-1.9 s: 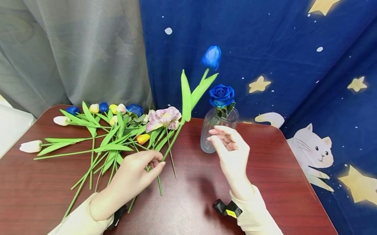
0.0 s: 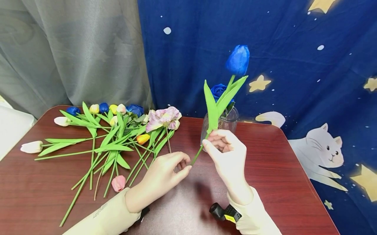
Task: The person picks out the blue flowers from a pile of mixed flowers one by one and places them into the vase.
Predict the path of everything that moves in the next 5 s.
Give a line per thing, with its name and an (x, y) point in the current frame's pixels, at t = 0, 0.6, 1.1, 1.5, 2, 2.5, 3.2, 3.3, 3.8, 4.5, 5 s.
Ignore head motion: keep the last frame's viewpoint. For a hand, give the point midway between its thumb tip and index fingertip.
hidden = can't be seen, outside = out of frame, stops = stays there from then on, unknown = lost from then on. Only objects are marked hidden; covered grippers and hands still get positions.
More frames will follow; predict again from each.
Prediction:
blue tulip: (213, 125) (259, 115) (294, 105) (312, 93) (303, 81) (283, 83) (254, 92) (252, 94) (246, 98) (248, 109) (247, 113)
left hand: (185, 166) (186, 151) (196, 134) (203, 124) (209, 122) stops
right hand: (203, 139) (239, 129) (269, 119) (282, 105) (278, 92) (262, 94) (243, 104) (241, 106) (237, 110) (236, 116) (235, 117)

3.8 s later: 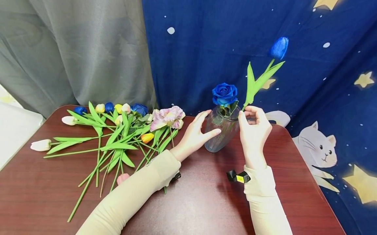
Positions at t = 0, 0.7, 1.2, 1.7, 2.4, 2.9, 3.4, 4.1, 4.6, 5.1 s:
blue tulip: (250, 97) (251, 108) (251, 112) stops
left hand: (212, 120) (213, 120) (212, 120) (212, 120) (212, 120) (206, 127) (194, 131) (161, 117) (134, 113) (110, 115)
right hand: (241, 109) (240, 115) (239, 116) (231, 118) (230, 121) stops

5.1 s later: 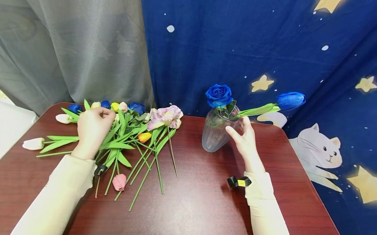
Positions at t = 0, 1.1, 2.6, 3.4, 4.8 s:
blue tulip: hidden (96, 120) (95, 115) (89, 101) (112, 81)
white tulip: (77, 121) (77, 121) (88, 117) (85, 107) (123, 100)
left hand: (106, 114) (104, 134) (101, 130) (91, 118) (105, 107)

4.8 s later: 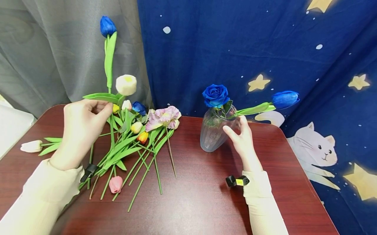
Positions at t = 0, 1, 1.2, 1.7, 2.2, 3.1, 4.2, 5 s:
blue tulip: (110, 82) (125, 77) (131, 80) (151, 89) (161, 95) (198, 118) (217, 129) (237, 123)
white tulip: (120, 101) (123, 187) stops
left hand: (103, 108) (120, 104) (127, 106) (144, 114) (154, 121) (186, 144) (202, 153) (205, 149)
right hand: (225, 122) (226, 122) (225, 121) (225, 123) (233, 126) (215, 136) (205, 145) (223, 137)

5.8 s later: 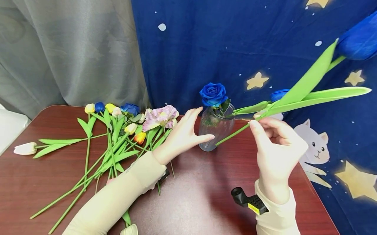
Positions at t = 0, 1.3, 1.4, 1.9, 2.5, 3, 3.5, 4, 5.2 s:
blue tulip: (271, 110) (263, 90) (258, 91) (243, 97) (232, 102) (220, 109) stops
right hand: (253, 121) (247, 99) (243, 100) (231, 107) (225, 112) (229, 117) (233, 119) (230, 120) (228, 122)

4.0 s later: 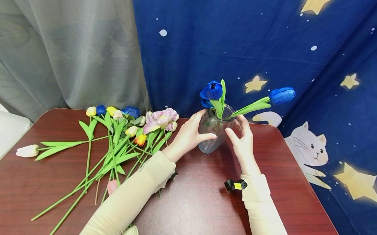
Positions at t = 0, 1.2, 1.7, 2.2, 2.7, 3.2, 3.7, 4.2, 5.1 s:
white tulip: (123, 208) (123, 208) (123, 208) (123, 208) (123, 208) (109, 195) (111, 190) stops
left hand: (208, 123) (206, 123) (199, 128) (182, 133) (157, 130) (128, 129) (108, 135) (107, 143) (100, 141)

